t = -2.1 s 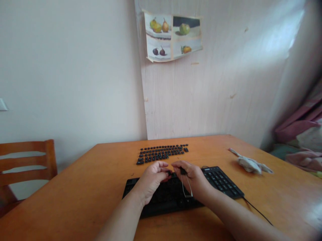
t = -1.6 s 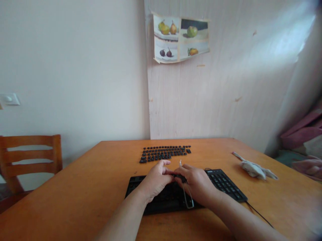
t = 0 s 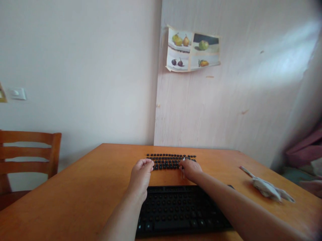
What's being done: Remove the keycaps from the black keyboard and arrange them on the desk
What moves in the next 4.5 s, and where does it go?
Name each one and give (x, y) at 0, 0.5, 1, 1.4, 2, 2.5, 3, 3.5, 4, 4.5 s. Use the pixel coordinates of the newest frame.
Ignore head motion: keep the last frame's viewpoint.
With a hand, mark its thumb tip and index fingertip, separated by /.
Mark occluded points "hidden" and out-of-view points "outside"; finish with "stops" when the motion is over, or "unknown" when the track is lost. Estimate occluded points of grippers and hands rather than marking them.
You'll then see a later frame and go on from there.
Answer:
wire keycap puller with black handle: (183, 164) (186, 162) (208, 177) (204, 191) (197, 200) (197, 198) (200, 199) (208, 189) (210, 191) (201, 201)
black keycap: hidden hidden hidden hidden hidden hidden hidden (196, 205) (191, 192) (188, 190)
left hand: (154, 163)/(153, 163) (155, 163)/(153, 163) (168, 169)/(166, 170) (177, 176)/(174, 178) (179, 181)/(176, 183) (179, 184)/(177, 185) (182, 189)/(178, 183) (182, 196)/(181, 187) (198, 199)/(197, 196) (192, 196)/(188, 184)
right hand: (182, 168)/(180, 168) (181, 162)/(181, 164) (196, 179)/(198, 181) (194, 194)/(197, 200) (191, 203)/(195, 211) (191, 201)/(196, 210) (191, 202)/(196, 208) (197, 190)/(202, 200) (197, 186)/(199, 194) (193, 200)/(187, 192)

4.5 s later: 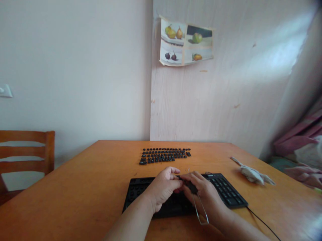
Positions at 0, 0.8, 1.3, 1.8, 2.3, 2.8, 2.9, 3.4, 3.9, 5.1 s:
wire keycap puller with black handle: (192, 188) (186, 157) (181, 156) (181, 156) (182, 157) (202, 177) (202, 181) (197, 187) (201, 185) (198, 182)
black keycap: (181, 179) (182, 158) (179, 160) (178, 160) hidden hidden hidden hidden hidden hidden
black keycap: hidden hidden hidden hidden hidden hidden hidden hidden (190, 200) (183, 177)
left hand: (184, 184)/(181, 174) (154, 155)/(154, 156) (153, 154)/(153, 156) (154, 155)/(154, 157) (156, 156)/(156, 158) (172, 167)/(169, 169) (174, 170)/(171, 171) (178, 179)/(174, 178) (178, 182)/(175, 179) (187, 184)/(185, 176)
right hand: (186, 187)/(180, 181) (184, 160)/(182, 159) (180, 160)/(179, 160) (179, 161)/(178, 160) (178, 157)/(177, 158) (191, 181)/(195, 183) (191, 182)/(196, 188) (187, 188)/(193, 197) (190, 184)/(196, 193) (189, 180)/(184, 175)

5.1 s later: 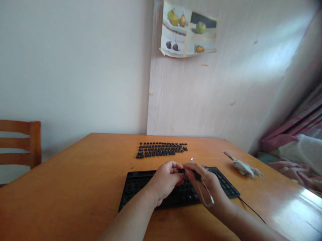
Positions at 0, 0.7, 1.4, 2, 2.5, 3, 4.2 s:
wire keycap puller with black handle: (197, 175) (194, 173) (204, 164) (204, 160) (198, 158) (193, 156) (184, 151)
black keycap: (181, 171) (184, 167) (194, 159) (194, 159) (190, 158) (188, 157) (180, 153)
left hand: (186, 177)/(183, 169) (185, 168)/(178, 161) (180, 147)/(177, 148) (179, 168)/(175, 168) (183, 170)/(177, 173) (185, 171)/(179, 174) (178, 171)/(173, 172)
right hand: (188, 173)/(183, 168) (186, 173)/(185, 166) (196, 167)/(196, 160) (195, 164)/(196, 160) (191, 163)/(192, 159) (189, 161)/(190, 158) (182, 154)/(180, 153)

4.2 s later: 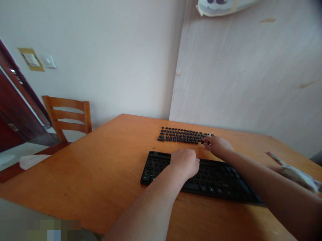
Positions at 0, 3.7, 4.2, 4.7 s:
wire keycap puller with black handle: (209, 141) (210, 162) (159, 174) (111, 185)
left hand: (199, 159)/(192, 160) (218, 173)/(209, 165) (142, 181)/(143, 175) (117, 184)/(117, 182)

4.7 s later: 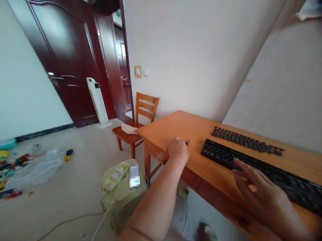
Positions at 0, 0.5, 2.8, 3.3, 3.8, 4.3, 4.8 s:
smartphone: (134, 176) (134, 176) (147, 182) (163, 181) (183, 169) (193, 167) (194, 168)
left hand: (185, 146)/(183, 146) (188, 146)/(185, 144) (148, 192)/(147, 192) (168, 196)/(153, 178) (170, 175)/(174, 165) (175, 170)/(184, 160) (177, 170)/(185, 162)
right hand: (238, 178)/(236, 161) (225, 177)/(222, 162) (212, 180)/(203, 172) (178, 187)/(166, 178) (190, 178)/(182, 167) (194, 179)/(193, 163) (195, 178)/(194, 163)

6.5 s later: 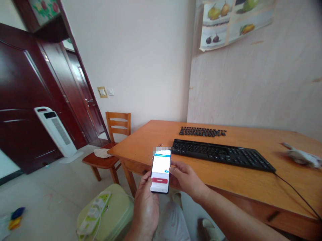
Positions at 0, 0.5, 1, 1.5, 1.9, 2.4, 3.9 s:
smartphone: (161, 172) (162, 172) (162, 172) (162, 171) (162, 170) (162, 170) (149, 184)
right hand: (168, 168)/(164, 164) (168, 170)/(166, 169) (168, 172)/(165, 168) (169, 176)/(163, 165) (169, 177)/(163, 166) (169, 177)/(163, 165) (160, 198)/(147, 182)

